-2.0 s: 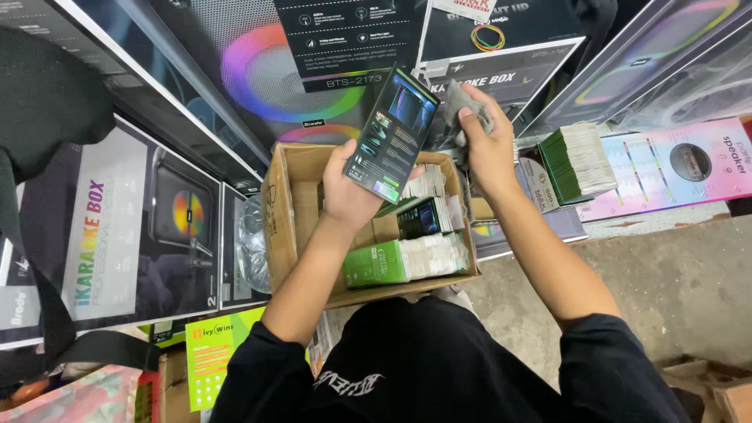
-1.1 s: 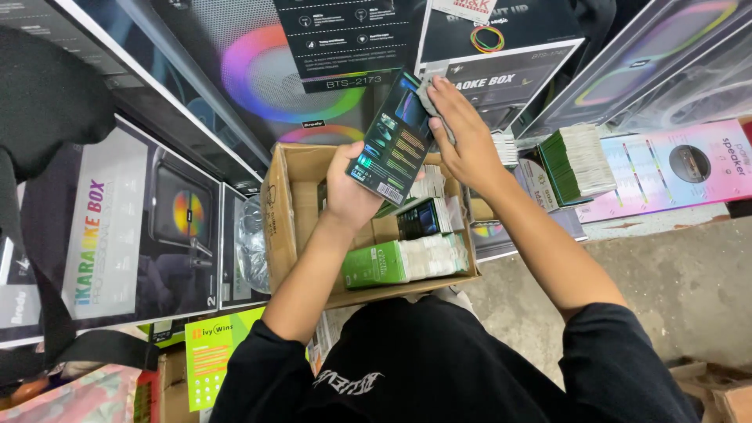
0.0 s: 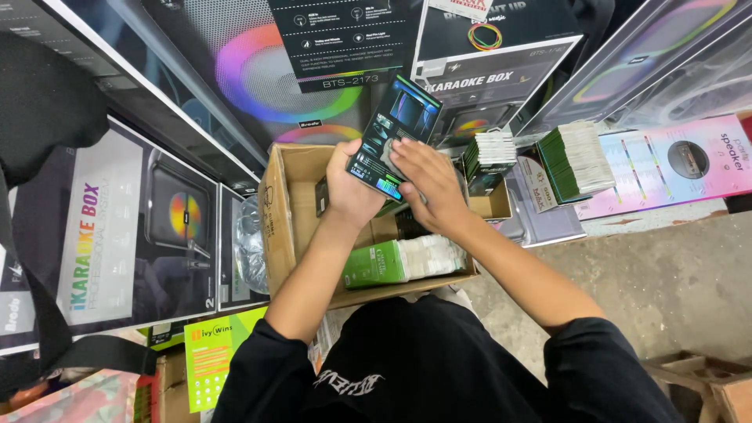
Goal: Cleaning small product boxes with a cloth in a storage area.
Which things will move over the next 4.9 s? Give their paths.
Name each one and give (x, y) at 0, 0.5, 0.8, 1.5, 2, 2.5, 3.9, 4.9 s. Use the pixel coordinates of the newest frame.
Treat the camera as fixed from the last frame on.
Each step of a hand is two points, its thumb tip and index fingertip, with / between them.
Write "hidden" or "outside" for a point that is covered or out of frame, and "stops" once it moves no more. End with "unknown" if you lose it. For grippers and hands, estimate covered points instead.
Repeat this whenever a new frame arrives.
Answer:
black and green screen protector box: (394, 136) (391, 140) (387, 142) (380, 160) (402, 172) (444, 155) (492, 46) (484, 57)
gray cleaning cloth: (392, 156) (377, 187) (377, 216) (428, 196) (455, 220) (489, 163) (536, 26) (529, 145)
left hand: (354, 140)/(384, 134) (350, 145)/(377, 144) (346, 150)/(370, 149) (345, 167)/(373, 158) (375, 181)/(405, 170) (432, 165)/(437, 147) (483, 68)/(474, 43) (468, 70)/(467, 48)
right hand: (402, 181)/(393, 155) (390, 209)/(378, 189) (392, 225)/(378, 211) (439, 195)/(429, 191) (460, 200)/(448, 205) (489, 152)/(480, 143) (530, 39)/(530, 6) (533, 154)/(521, 138)

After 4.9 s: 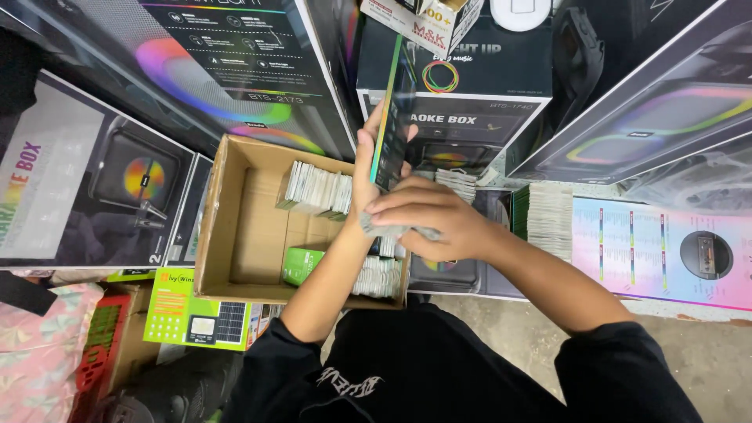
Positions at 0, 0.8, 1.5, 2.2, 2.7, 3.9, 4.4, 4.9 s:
black and green screen protector box: (392, 115) (382, 160) (371, 187) (363, 196) (362, 187) (367, 195) (385, 220) (411, 251)
gray cleaning cloth: (394, 227) (440, 173) (406, 182) (369, 140) (369, 182) (405, 264) (420, 267) (450, 264)
left hand: (359, 129)/(387, 98) (351, 175)/(367, 151) (358, 188)/(365, 167) (351, 195)/(355, 173) (352, 190)/(357, 170) (356, 195)/(344, 169) (372, 221)/(361, 200) (398, 247)/(422, 244)
right hand: (402, 234)/(379, 220) (432, 164)/(432, 150) (407, 169)/(397, 159) (373, 155)/(358, 132) (370, 190)/(353, 169) (395, 277)/(386, 261) (413, 256)/(406, 250) (457, 243)/(447, 234)

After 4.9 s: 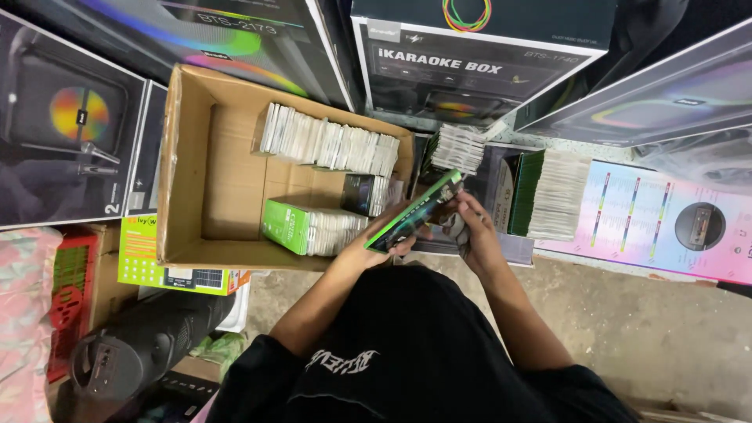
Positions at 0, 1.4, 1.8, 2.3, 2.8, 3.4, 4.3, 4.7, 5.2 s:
black and green screen protector box: (414, 213) (453, 182) (453, 184) (449, 180) (452, 178) (453, 177) (454, 178) (446, 174) (446, 174)
gray cleaning cloth: (455, 226) (484, 201) (481, 203) (473, 208) (465, 212) (458, 208) (456, 199) (466, 211) (436, 234)
left hand: (400, 209)/(427, 205) (429, 199)/(423, 169) (432, 208)/(424, 177) (434, 209)/(422, 173) (445, 201)/(427, 158) (450, 179)/(429, 149) (438, 143)/(435, 128) (377, 165)/(389, 153) (393, 201)/(360, 177)
right hand: (465, 204)/(455, 193) (473, 189)/(474, 181) (470, 191)/(483, 177) (466, 201)/(476, 182) (449, 206)/(484, 175) (447, 202)/(486, 164) (449, 188)/(490, 141) (459, 210)/(478, 190) (431, 223)/(431, 210)

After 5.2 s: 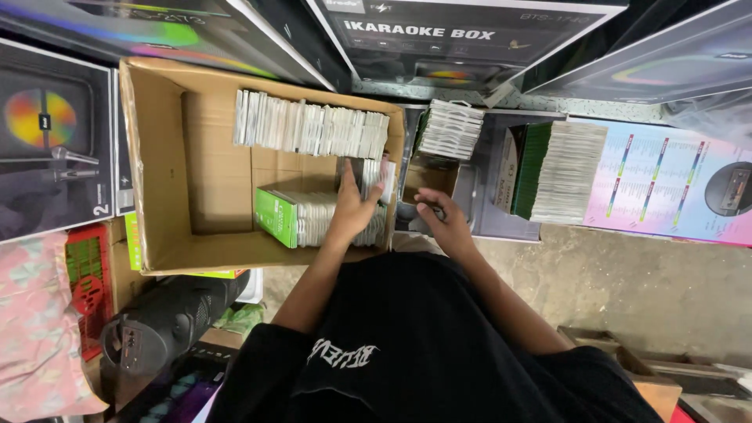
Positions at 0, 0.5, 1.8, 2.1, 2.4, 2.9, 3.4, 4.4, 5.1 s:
gray cleaning cloth: (428, 217) (420, 220) (374, 221) (346, 231) (323, 237) (324, 228) (310, 183) (255, 201) (329, 147)
black and green screen protector box: (349, 174) (348, 175) (325, 197) (292, 194) (270, 183) (240, 174) (243, 162) (247, 194) (247, 197)
left hand: (381, 185)/(344, 160) (385, 199)/(355, 160) (314, 197)/(309, 189) (274, 183)/(267, 165) (268, 188)/(266, 165) (249, 176)/(252, 159) (249, 190)/(247, 160) (259, 218)/(256, 187) (261, 210)/(260, 182)
right hand: (421, 207)/(421, 192) (413, 209)/(413, 195) (359, 205)/(357, 187) (340, 210)/(337, 202) (323, 212)/(316, 205) (329, 205)/(318, 199) (304, 183)/(303, 162) (273, 197)/(243, 184) (318, 146)/(319, 117)

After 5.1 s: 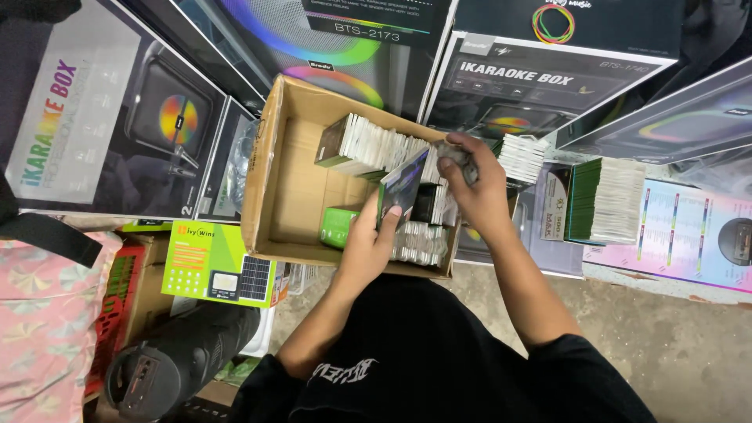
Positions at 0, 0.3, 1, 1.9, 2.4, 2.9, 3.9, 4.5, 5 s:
gray cleaning cloth: (456, 165) (461, 175) (460, 199) (424, 177) (396, 163) (407, 93) (414, 2) (381, 91) (360, 161)
black and green screen protector box: (402, 190) (397, 196) (391, 201) (393, 194) (389, 181) (395, 140) (430, 85) (423, 68) (409, 63)
left hand: (397, 208)/(396, 186) (394, 203)/(394, 182) (354, 187)/(385, 181) (360, 183)/(398, 182) (359, 173)/(392, 166) (366, 136)/(400, 129) (386, 68)/(439, 58) (368, 67)/(425, 58) (362, 53)/(424, 56)
right hand: (445, 163)/(453, 140) (464, 168)/(455, 153) (495, 176)/(451, 171) (422, 181)/(420, 156) (397, 191)/(396, 157) (414, 127)/(411, 87) (428, 54)/outside (406, 131)/(384, 91) (389, 188)/(362, 165)

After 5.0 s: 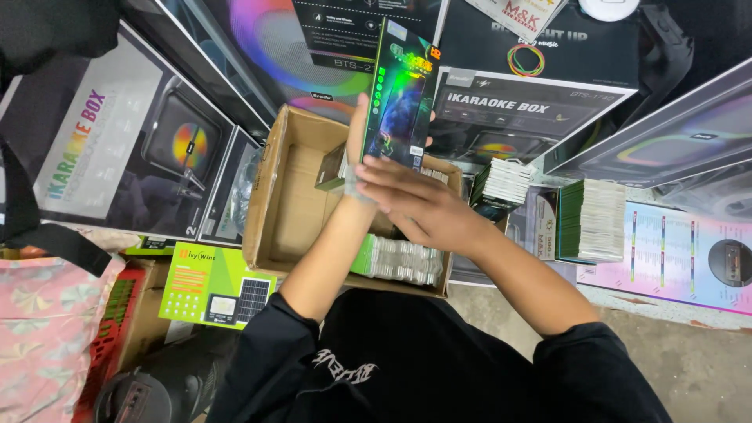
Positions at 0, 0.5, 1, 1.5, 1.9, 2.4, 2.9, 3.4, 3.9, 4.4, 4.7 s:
gray cleaning cloth: (357, 182) (435, 155) (455, 131) (467, 109) (446, 103) (426, 102) (406, 133) (382, 174) (369, 218) (424, 200) (420, 218)
black and green screen protector box: (401, 101) (394, 109) (384, 126) (396, 137) (401, 144) (395, 143) (394, 143) (389, 136) (380, 129) (379, 132) (389, 141)
left hand: (360, 92)/(413, 95) (348, 117)/(391, 121) (324, 139)/(382, 126) (350, 156)/(392, 141) (359, 161)/(398, 149) (352, 160)/(389, 145) (350, 157)/(382, 135) (346, 153)/(378, 144) (338, 150)/(367, 139) (335, 156)/(365, 140) (351, 166)/(372, 143)
right hand: (383, 207)/(359, 185) (452, 141)/(433, 127) (454, 124)/(452, 100) (463, 109)/(464, 85) (448, 118)/(444, 90) (433, 134)/(425, 107) (413, 166)/(402, 143) (395, 204)/(379, 183) (393, 239)/(371, 228) (433, 181)/(418, 178) (412, 195)/(406, 183)

